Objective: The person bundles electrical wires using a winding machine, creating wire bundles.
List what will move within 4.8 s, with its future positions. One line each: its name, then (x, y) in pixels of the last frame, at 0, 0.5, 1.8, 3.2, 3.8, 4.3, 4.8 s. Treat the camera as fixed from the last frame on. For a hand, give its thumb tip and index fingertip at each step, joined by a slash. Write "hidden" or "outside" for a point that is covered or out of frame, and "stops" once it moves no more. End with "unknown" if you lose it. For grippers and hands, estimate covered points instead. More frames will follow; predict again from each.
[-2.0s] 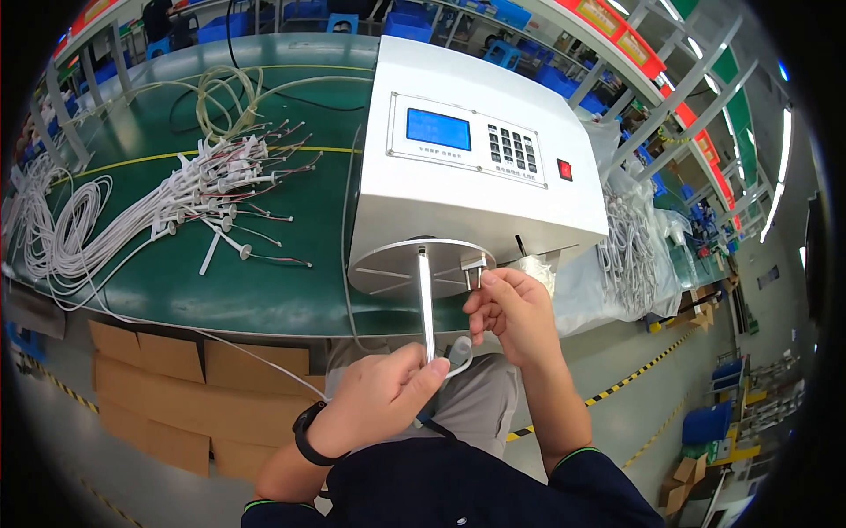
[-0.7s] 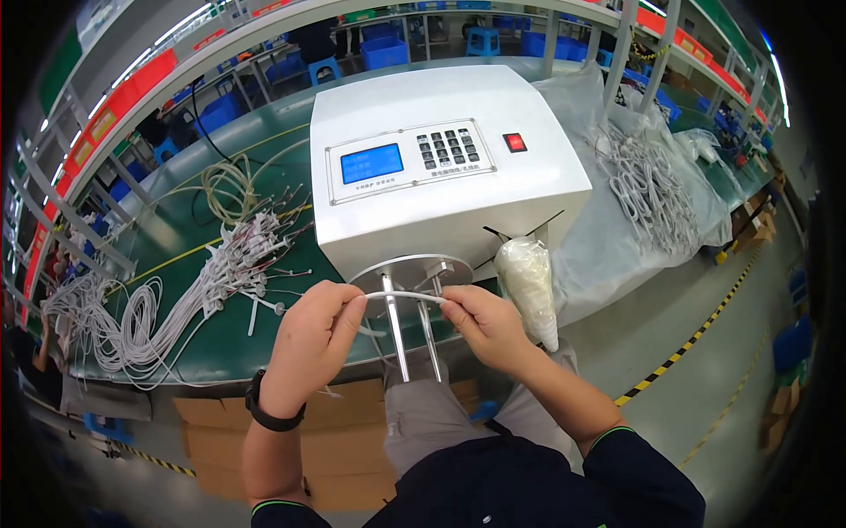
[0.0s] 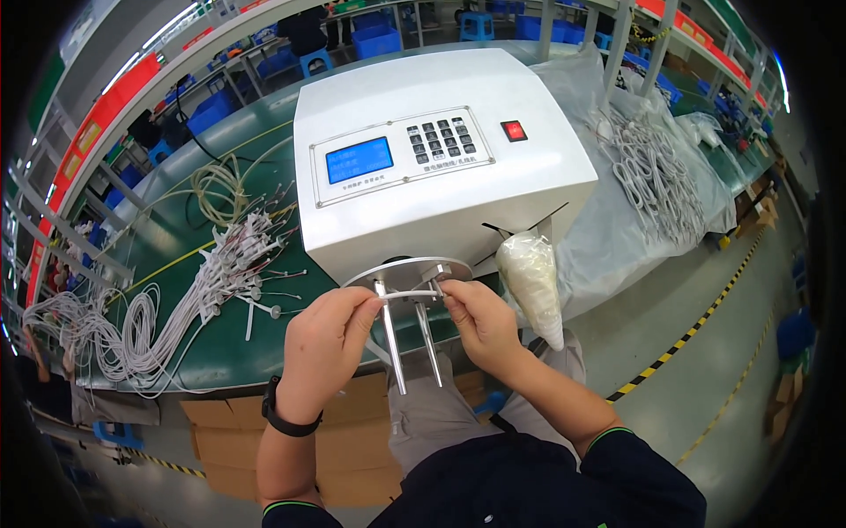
white electrical cable: (407, 293) (401, 287) (376, 301) (377, 300) (374, 303) (376, 321) (393, 321)
left hand: (375, 306)/(370, 300) (360, 301)/(358, 298) (361, 327)/(365, 321) (359, 343)/(365, 338) (355, 346)/(364, 344) (329, 356)/(329, 353) (339, 353)/(337, 349)
right hand: (447, 301)/(443, 286) (440, 297)/(442, 284) (382, 342)/(380, 312) (447, 291)/(455, 277) (474, 401)/(477, 392) (482, 400)/(484, 390) (480, 398)/(483, 388)

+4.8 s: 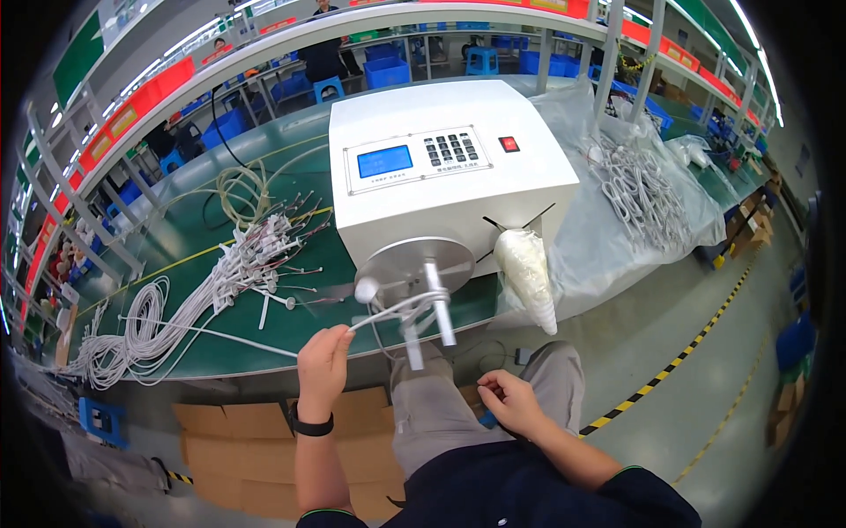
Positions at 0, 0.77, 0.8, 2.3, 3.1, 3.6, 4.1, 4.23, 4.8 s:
white electrical cable: (403, 308) (426, 298) (431, 304) (423, 303) (424, 302) (423, 308) (419, 307) (418, 306) (419, 291)
left hand: (353, 334)/(350, 332) (362, 325)/(359, 323) (362, 325)/(359, 323) (413, 325)/(410, 321) (412, 325)/(400, 299) (437, 328)/(401, 285) (451, 325)/(414, 298) (460, 317)/(421, 305) (446, 295)/(423, 275)
right hand: (481, 390)/(483, 382) (484, 389)/(484, 382) (484, 389)/(485, 382) (431, 272)/(418, 295) (444, 279)/(423, 284) (456, 302)/(450, 294) (454, 286)/(463, 293) (457, 295)/(469, 297) (419, 360)/(425, 354)

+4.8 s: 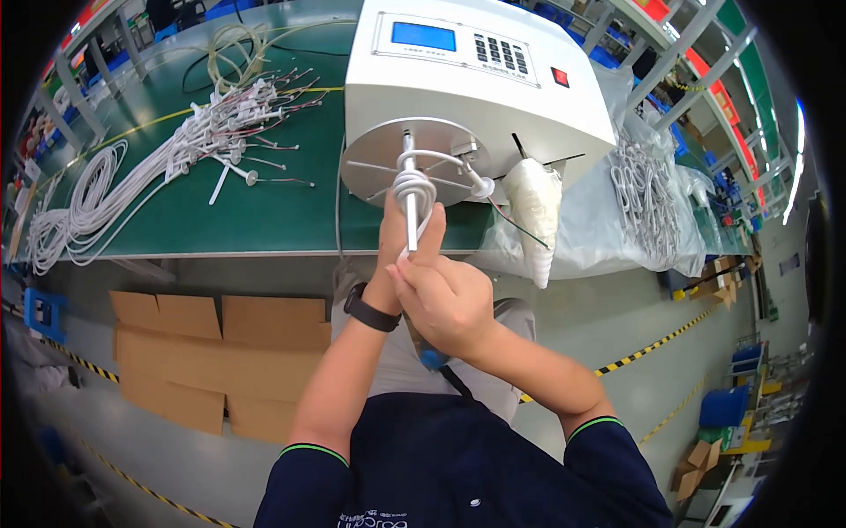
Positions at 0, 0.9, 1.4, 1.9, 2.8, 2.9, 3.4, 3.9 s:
white electrical cable: (414, 191) (444, 189) (410, 203) (404, 213) (404, 201) (403, 199) (390, 207) (384, 212)
left hand: (439, 208)/(419, 179) (441, 199)/(453, 193) (420, 218)/(431, 211) (390, 199)/(422, 207) (364, 200)/(398, 187) (408, 230)/(403, 193) (418, 226)/(402, 200) (411, 232)/(396, 208)
right hand: (396, 272)/(406, 266) (464, 221)/(470, 208) (428, 216)/(406, 205) (407, 180)/(375, 184) (416, 181)/(406, 184) (419, 182)/(407, 184) (429, 199)/(413, 198) (422, 218)/(412, 210)

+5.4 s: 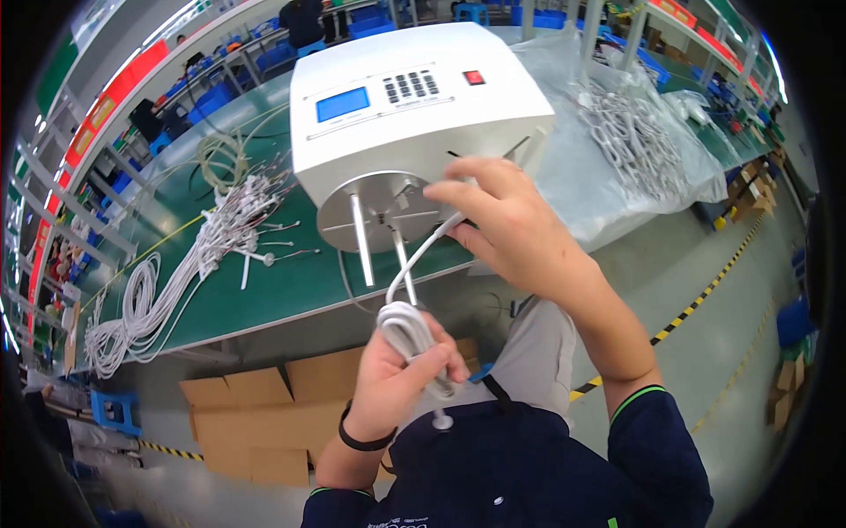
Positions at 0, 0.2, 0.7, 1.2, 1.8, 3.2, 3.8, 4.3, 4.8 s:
white electrical cable: (412, 341) (488, 316) (597, 263) (649, 286) (589, 140) hidden hidden hidden hidden
white electrical cable: hidden hidden hidden hidden hidden (186, 319) (194, 309) (133, 277) (169, 310)
left hand: (443, 355)/(443, 329) (447, 278)/(502, 287) (580, 209)/(612, 206) (641, 238)/(646, 221) (528, 328)/(523, 318) (209, 307)/(209, 303) (227, 288)/(224, 285) (135, 259)/(141, 259) (195, 269)/(201, 276)
right hand: (469, 237)/(452, 215) (540, 303)/(547, 274) (625, 294)/(594, 299) (638, 278)/(630, 267) (581, 146)/(584, 133) (436, 379)/(432, 368) (250, 324)/(230, 308) (255, 307)/(254, 273) (262, 342)/(251, 312)

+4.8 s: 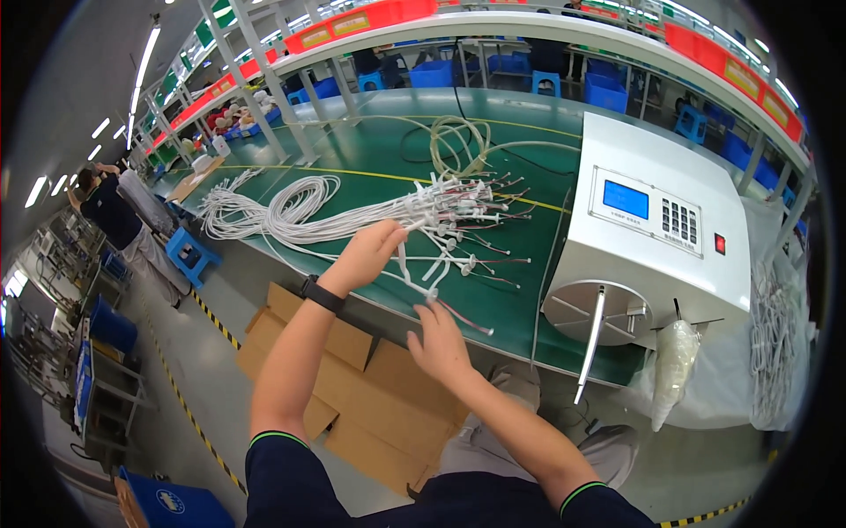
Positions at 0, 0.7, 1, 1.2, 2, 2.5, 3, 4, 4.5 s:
white electrical cable: (350, 248) (297, 185) (283, 166) (364, 275) (456, 412) (596, 417) (604, 309) (583, 311) (572, 314)
left hand: (403, 233)/(403, 241) (302, 166)/(313, 173) (308, 153)/(318, 146) (437, 306)/(442, 303) (576, 479)/(604, 456) (580, 422)/(586, 412) (580, 300)/(577, 293) (557, 321)/(556, 315) (552, 331)/(551, 329)
right hand: (413, 329)/(422, 299) (442, 259)/(446, 262) (452, 273)/(475, 251) (456, 397)/(455, 375) (600, 481)/(620, 448) (615, 436)/(626, 426) (625, 349)/(628, 336) (620, 340)/(629, 331) (569, 345)/(573, 322)

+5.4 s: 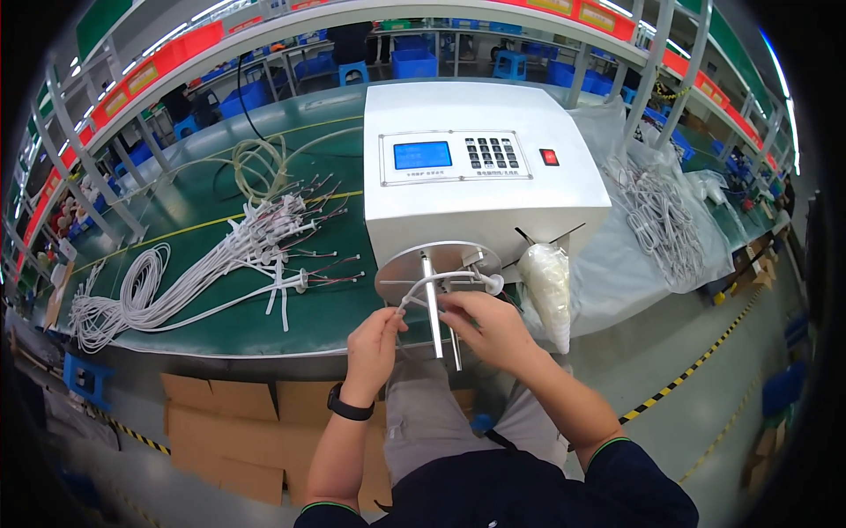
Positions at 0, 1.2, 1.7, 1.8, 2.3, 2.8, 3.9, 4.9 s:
left hand: (396, 317)/(399, 312) (375, 282)/(377, 286) (404, 303)/(402, 290) (407, 303)/(405, 291) (410, 303)/(407, 297) (400, 307)/(400, 300) (402, 319)/(406, 317) (367, 322)/(365, 319)
right hand: (451, 315)/(446, 302) (479, 259)/(471, 255) (466, 286)/(468, 268) (460, 285)/(460, 270) (468, 329)/(470, 309) (411, 309)/(409, 296) (417, 310)/(418, 297) (484, 404)/(483, 395)

